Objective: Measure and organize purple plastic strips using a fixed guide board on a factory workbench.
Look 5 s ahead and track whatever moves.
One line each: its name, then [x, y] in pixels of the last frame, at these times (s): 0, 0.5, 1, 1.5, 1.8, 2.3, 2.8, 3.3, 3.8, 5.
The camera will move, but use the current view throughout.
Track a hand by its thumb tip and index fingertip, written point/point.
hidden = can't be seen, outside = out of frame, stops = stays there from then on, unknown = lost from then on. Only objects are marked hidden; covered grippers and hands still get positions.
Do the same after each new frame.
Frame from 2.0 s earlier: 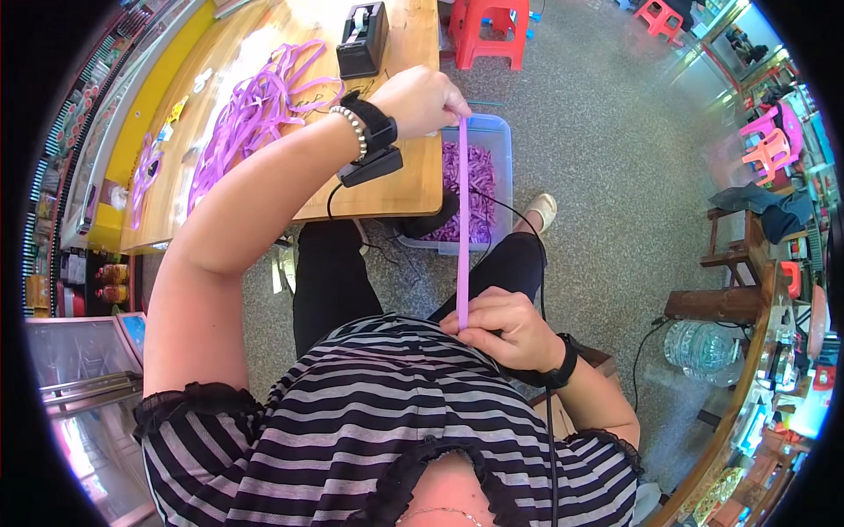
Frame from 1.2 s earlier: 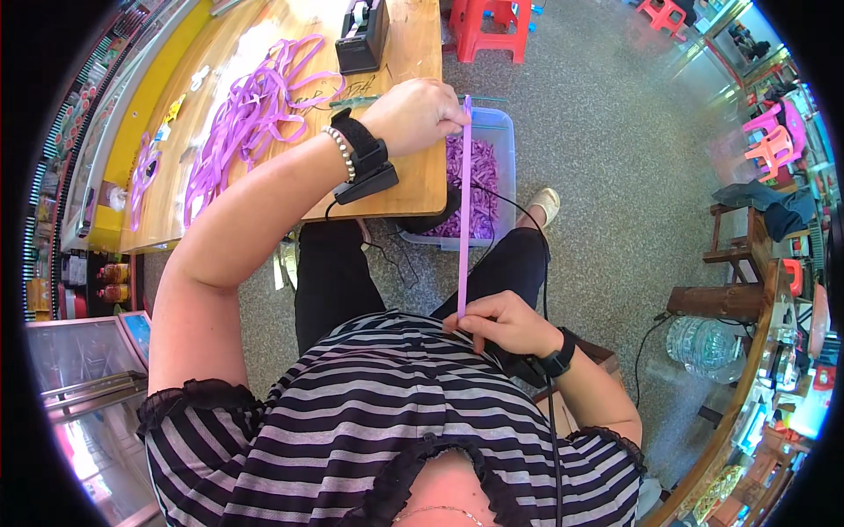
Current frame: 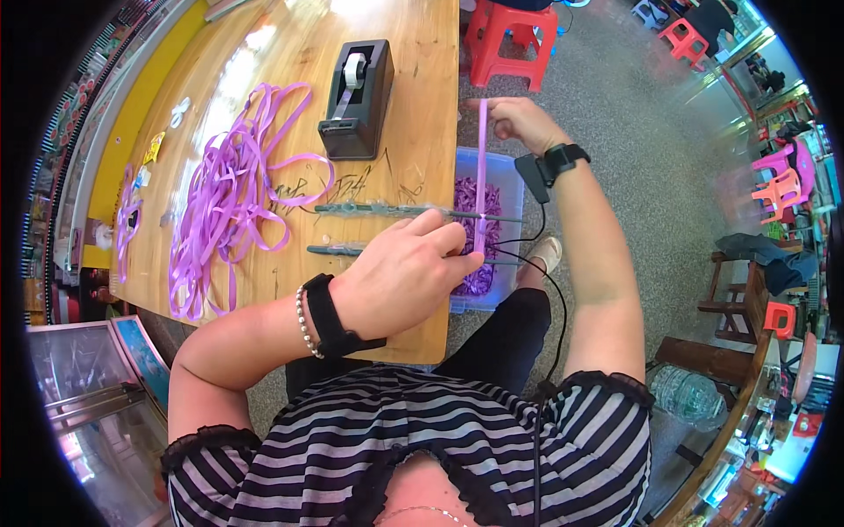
purple plastic strip: [481, 180] [486, 164] [483, 170] [498, 170] [495, 293] [474, 302] [473, 279] [480, 230] [481, 205] [478, 230]
left hand: [447, 281]/[471, 263] [449, 277]/[471, 262] [449, 277]/[471, 262] [458, 275]/[478, 263] [449, 275]/[471, 259] [443, 262]/[467, 253] [441, 268]/[475, 263] [449, 281]/[473, 267] [448, 285]/[469, 268] [438, 269]/[468, 262]
right hand: [485, 115]/[469, 111] [487, 69]/[471, 70] [476, 86]/[467, 86] [518, 82]/[485, 69] [488, 410]/[471, 357] [470, 397]/[448, 359] [474, 350]/[451, 330] [483, 235]/[471, 251] [497, 156]/[475, 153] [485, 185]/[460, 194]

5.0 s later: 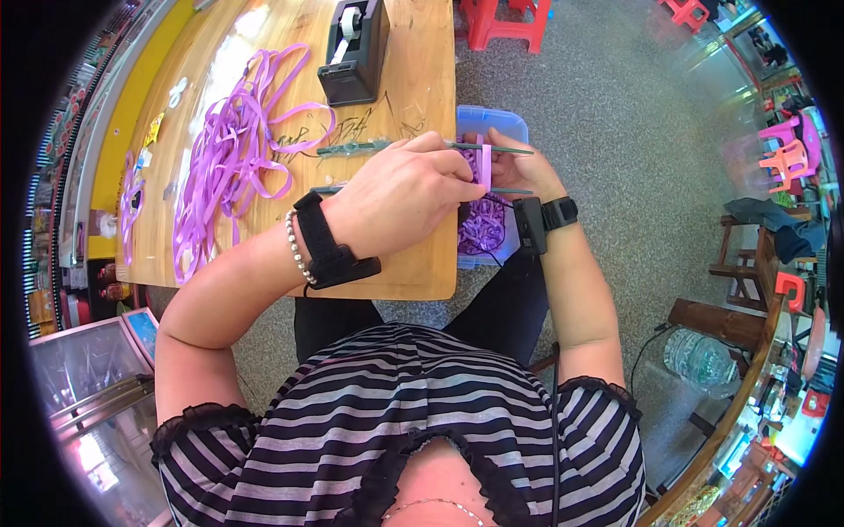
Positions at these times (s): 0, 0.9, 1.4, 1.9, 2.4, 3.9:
purple plastic strip: [485, 169] [485, 145] [488, 149] [490, 153] [488, 146] [490, 156]
left hand: [447, 202]/[477, 194] [470, 130]/[472, 118] [484, 140]/[478, 137] [491, 141]/[481, 141] [490, 131]/[484, 135] [493, 133]/[492, 129]
right hand: [490, 128]/[466, 140] [491, 90]/[475, 96] [497, 90]/[482, 96] [492, 92]/[482, 96] [490, 98]/[478, 99] [499, 101]/[500, 100]

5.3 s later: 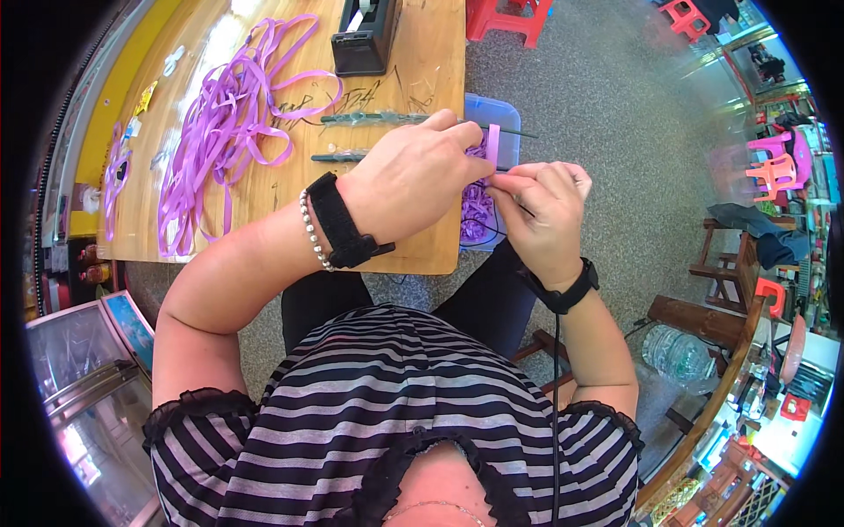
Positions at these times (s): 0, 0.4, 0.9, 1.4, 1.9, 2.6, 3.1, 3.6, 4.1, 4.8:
piece of clear tape: hidden hidden hidden hidden [344, 23] [359, 38] [393, 54] [368, 39] [375, 41] [436, 58]
black tape dispenser: [365, 30] [365, 30] [365, 30] [367, 23] [336, 25] [350, 24] [369, 26] stops
left hand: [459, 177]/[483, 171] [468, 185]/[469, 180] [482, 185]/[478, 178] [477, 178]/[477, 162] [497, 187]/[511, 163] [494, 171]/[513, 152] [490, 167]/[507, 150] [476, 137]/[500, 105] [508, 178]/[518, 139] [467, 191]/[479, 182]
right hand: [498, 190]/[503, 184] [526, 187]/[520, 173] [404, 36]/[408, 38] [365, 27]/[378, 31] [338, 32]/[357, 44] [354, 54]/[373, 63] [391, 72]/[404, 72] [361, 59]/[377, 56] [370, 55]/[381, 60] [434, 50]/[449, 59]

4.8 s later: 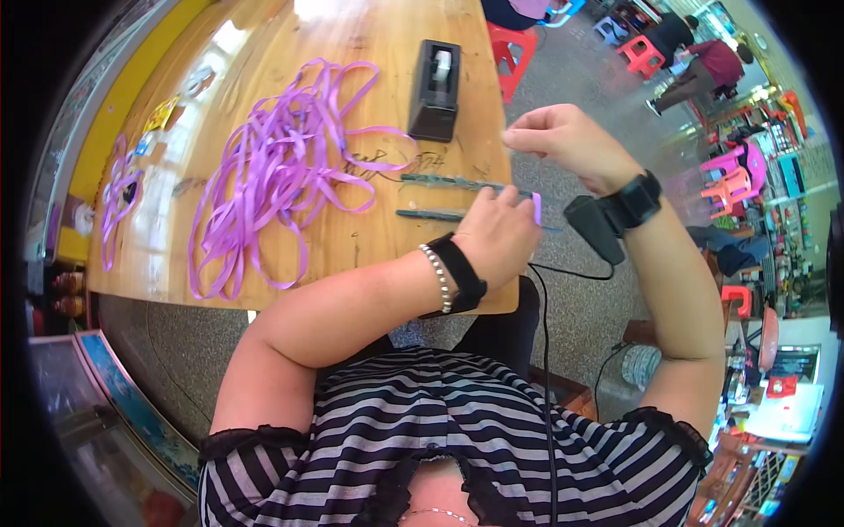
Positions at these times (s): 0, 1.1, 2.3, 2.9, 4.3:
right hand: [509, 132]/[511, 138] [538, 213]/[540, 200] [540, 209]/[540, 189] [541, 210]/[551, 194] [536, 209]/[526, 209]

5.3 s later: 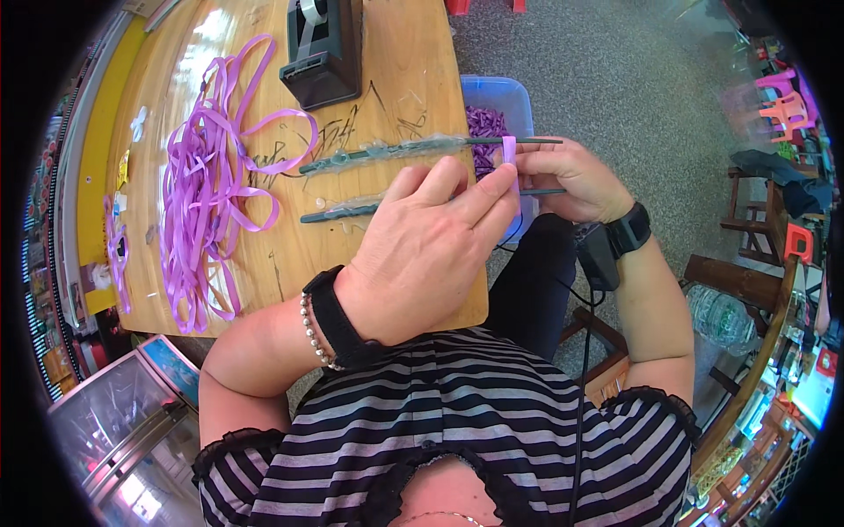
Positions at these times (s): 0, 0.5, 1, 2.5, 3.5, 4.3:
left hand: [471, 238]/[507, 197] [470, 242]/[506, 197] [470, 238]/[505, 194] [487, 212]/[509, 191] [469, 217]/[502, 182] [469, 228]/[496, 195]

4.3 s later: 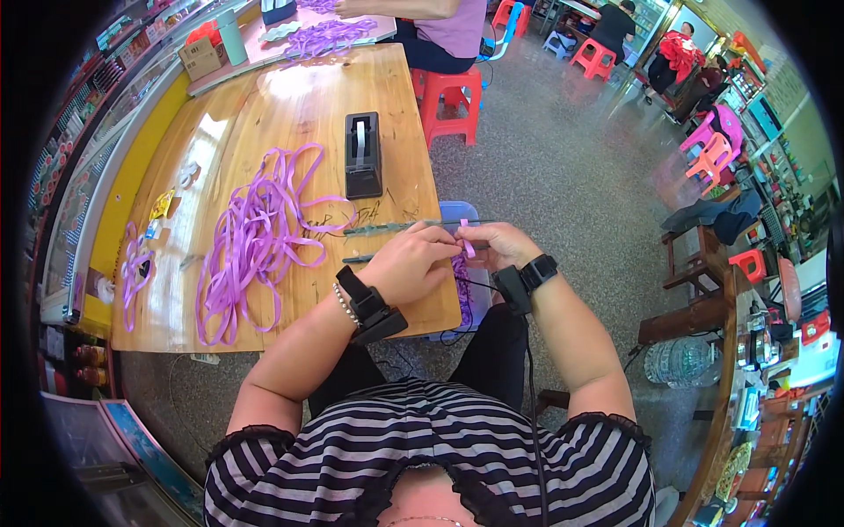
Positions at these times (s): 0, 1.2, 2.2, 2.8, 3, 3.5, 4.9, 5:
purple plastic strip: [467, 238] [502, 303] [472, 287] [480, 295] [484, 292] [511, 323] [523, 309] [519, 312]
left hand: [443, 272]/[457, 252] [458, 303]/[468, 253] [449, 260]/[482, 259] [468, 275]/[490, 273] [471, 280]/[495, 274] [483, 305]/[515, 302] outside outside
right hand: [460, 228]/[456, 234] [507, 297]/[478, 299] [478, 329]/[469, 302] [478, 321]/[472, 314] [488, 319]/[478, 314] [531, 331]/[519, 361] [530, 311]/[518, 316] [532, 310]/[520, 316]

